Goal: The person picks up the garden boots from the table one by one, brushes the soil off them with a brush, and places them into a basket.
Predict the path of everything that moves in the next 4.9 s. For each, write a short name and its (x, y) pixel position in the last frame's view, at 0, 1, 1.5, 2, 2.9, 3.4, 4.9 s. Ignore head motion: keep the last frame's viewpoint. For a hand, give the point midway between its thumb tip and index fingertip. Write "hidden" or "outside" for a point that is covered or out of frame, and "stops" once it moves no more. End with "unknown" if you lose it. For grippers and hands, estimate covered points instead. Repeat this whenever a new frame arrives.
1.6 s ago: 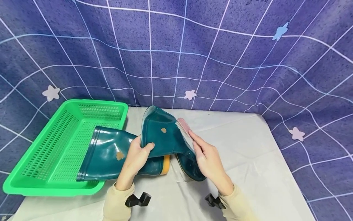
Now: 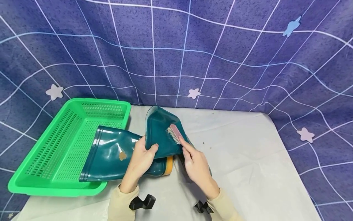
teal rubber garden boot: (168, 139) (168, 138) (169, 137) (170, 137) (170, 140) (174, 139) (190, 142)
pink cleaning brush: (177, 136) (178, 135) (172, 136) (185, 133) (201, 128) (194, 139) (209, 136)
left hand: (155, 140) (154, 139) (155, 140) (155, 139) (146, 137) (154, 137) (174, 118)
right hand: (178, 142) (178, 142) (176, 143) (184, 139) (200, 132) (193, 140) (208, 138)

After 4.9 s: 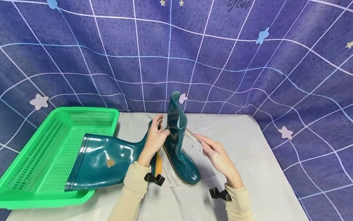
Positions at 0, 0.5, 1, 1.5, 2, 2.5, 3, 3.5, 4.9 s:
teal rubber garden boot: (177, 144) (177, 142) (184, 143) (175, 129) (172, 141) (168, 143) (166, 142) (160, 141) (130, 137)
pink cleaning brush: (194, 138) (196, 136) (205, 129) (214, 123) (208, 124) (198, 147) (201, 156) (200, 157) (199, 160)
left hand: (161, 122) (167, 120) (174, 122) (175, 124) (171, 140) (166, 152) (158, 148) (149, 145) (116, 137)
right hand: (194, 139) (196, 138) (206, 134) (217, 128) (209, 130) (200, 150) (203, 160) (202, 162) (200, 163)

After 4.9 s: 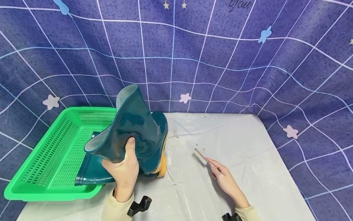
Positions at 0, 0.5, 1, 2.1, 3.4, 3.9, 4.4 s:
teal rubber garden boot: (135, 134) (125, 135) (103, 133) (66, 130) (53, 135) (49, 137) (45, 140)
left hand: (122, 133) (111, 134) (90, 132) (48, 132) (2, 145) unknown

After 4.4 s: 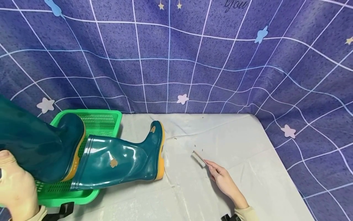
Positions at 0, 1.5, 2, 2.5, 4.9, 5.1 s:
teal rubber garden boot: (39, 144) (38, 152) (39, 152) (41, 153) (42, 158) (42, 158)

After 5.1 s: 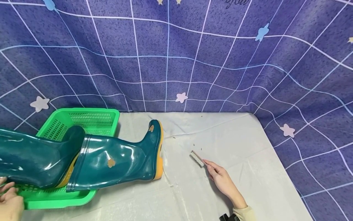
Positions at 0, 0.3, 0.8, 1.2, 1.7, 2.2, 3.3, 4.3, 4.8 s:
teal rubber garden boot: (121, 161) (121, 161) (121, 161) (121, 161) (124, 159) (139, 153) (147, 149) stops
pink cleaning brush: (199, 160) (199, 160) (199, 160) (199, 160) (199, 159) (199, 160) (164, 150) (160, 152) (156, 155)
left hand: (2, 179) (24, 170) (69, 156) (78, 156) (80, 149) (107, 140) (125, 141) stops
right hand: (201, 163) (201, 163) (201, 163) (201, 163) (201, 163) (200, 163) (169, 158) (164, 161) (164, 161)

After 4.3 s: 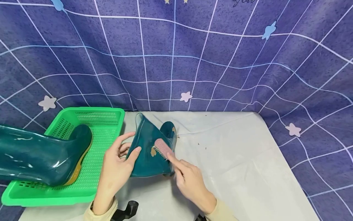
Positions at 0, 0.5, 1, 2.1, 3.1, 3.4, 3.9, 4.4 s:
pink cleaning brush: (165, 151) (162, 153) (164, 152) (163, 152) (160, 157) (169, 151) (159, 158) (164, 154)

